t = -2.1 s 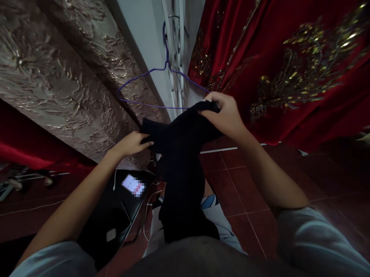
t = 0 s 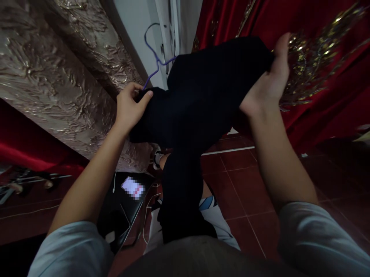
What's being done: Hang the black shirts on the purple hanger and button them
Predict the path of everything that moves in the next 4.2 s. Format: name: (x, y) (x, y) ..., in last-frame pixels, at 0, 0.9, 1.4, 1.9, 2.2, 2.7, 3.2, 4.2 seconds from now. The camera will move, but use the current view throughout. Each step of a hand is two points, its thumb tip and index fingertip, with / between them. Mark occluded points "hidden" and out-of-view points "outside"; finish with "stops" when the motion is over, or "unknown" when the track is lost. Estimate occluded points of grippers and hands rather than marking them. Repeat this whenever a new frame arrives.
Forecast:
black shirt: (186, 135) (178, 149) (178, 149) (176, 148) (179, 144) (178, 143) (181, 146) (180, 171)
purple wire hanger: (163, 75) (194, 88) (178, 90) (179, 93) stops
left hand: (150, 94)/(144, 93) (155, 115)/(159, 113) (148, 140)/(145, 140) (147, 157)/(139, 152) (179, 163)/(177, 158) (184, 157)/(182, 154) (184, 103)/(177, 101) (186, 128)/(189, 124)
right hand: (286, 39)/(235, 77) (209, 115)/(224, 90) (212, 113)/(214, 80) (186, 154)/(187, 155) (184, 157)/(188, 167) (189, 103)/(186, 117) (185, 94)/(186, 108) (179, 132)/(179, 127)

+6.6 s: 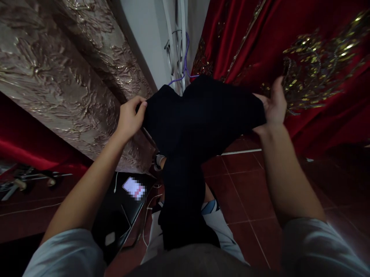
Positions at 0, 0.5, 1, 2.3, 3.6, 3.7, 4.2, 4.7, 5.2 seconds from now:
black shirt: (186, 146) (185, 151) (180, 180) (185, 147) (181, 145) (181, 143) (183, 151) (185, 146) (183, 146)
purple wire hanger: (185, 88) (166, 81) (159, 152) (173, 91) (165, 83) (166, 77) (177, 92) stops
left hand: (147, 103)/(149, 104) (162, 100)/(171, 100) (139, 159)/(147, 160) (176, 143)/(175, 138) (182, 151)/(178, 152) (182, 151)/(178, 152) (186, 165)/(181, 171) (187, 168)/(169, 152) (183, 170)/(178, 155)

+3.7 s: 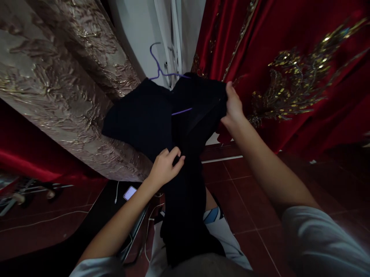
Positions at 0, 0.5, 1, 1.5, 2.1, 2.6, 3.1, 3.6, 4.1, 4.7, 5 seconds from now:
black shirt: (182, 150) (184, 158) (186, 153) (184, 153) (183, 153) (184, 156) (184, 162) (185, 174) (183, 186) (181, 179) (184, 181)
purple wire hanger: (165, 89) (176, 104) stops
left hand: (183, 157)/(179, 159) (188, 171)/(183, 177) (188, 175)/(170, 159) (185, 177)/(180, 162) (184, 172)/(182, 166) (180, 133)/(176, 122) (128, 113)/(133, 115) (167, 146)/(165, 147) (179, 143)/(187, 141) (162, 158)/(162, 162) (172, 164)/(176, 167)
right hand: (231, 79)/(222, 85) (241, 115)/(244, 108) (188, 172)/(190, 169) (186, 175)/(189, 176) (186, 155)/(186, 160) (180, 109)/(187, 120) (175, 146)/(180, 151) (192, 165)/(192, 165) (182, 140)/(181, 144) (181, 123)/(177, 120) (187, 122)/(186, 124)

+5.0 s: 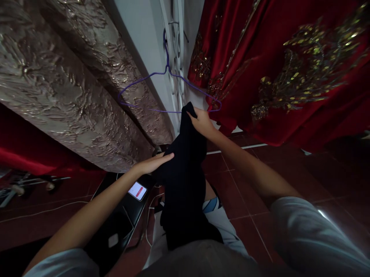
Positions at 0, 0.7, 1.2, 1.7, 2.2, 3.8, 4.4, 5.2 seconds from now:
black shirt: (184, 173) (186, 175) (185, 164) (182, 164) (182, 161) (183, 143) (175, 178) (181, 146)
purple wire hanger: (169, 91) (169, 91) (169, 91) (169, 91) (169, 91) (175, 86) (136, 128) (197, 84)
left hand: (171, 156)/(175, 159) (184, 139)/(186, 132) (154, 142)/(152, 143) (134, 135)/(134, 141) (128, 128)/(130, 127) (152, 88)/(149, 90) (155, 103)/(154, 95) (126, 112)/(147, 112)
right hand: (186, 112)/(186, 115) (202, 111)/(207, 118) (210, 109)/(216, 115) (208, 111)/(219, 116) (206, 112)/(217, 118) unknown

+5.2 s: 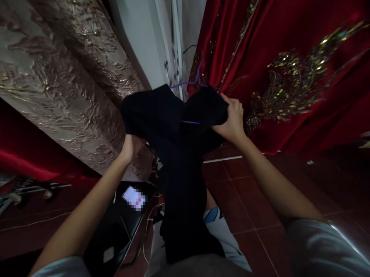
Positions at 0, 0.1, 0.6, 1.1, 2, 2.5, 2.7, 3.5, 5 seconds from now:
black shirt: (180, 154) (181, 150) (181, 158) (183, 160) (182, 149) (182, 150) (182, 156) (185, 172) (181, 170)
purple wire hanger: (194, 99) (188, 91) (180, 108) (184, 103) stops
left hand: (130, 122)/(149, 121) (132, 132)/(142, 123) (175, 130)/(154, 114) (188, 130)/(190, 118) (185, 167)/(184, 164) (190, 149)/(187, 140) (186, 115)/(184, 109) (165, 136)/(163, 138) (138, 134)/(144, 130)
right hand: (210, 122)/(221, 94) (208, 116)/(217, 88) (215, 127)/(213, 96) (184, 137)/(190, 143) (187, 163)/(185, 170) (193, 101)/(188, 113) (188, 107)/(187, 118) (196, 153)/(197, 160) (199, 121)/(203, 127)

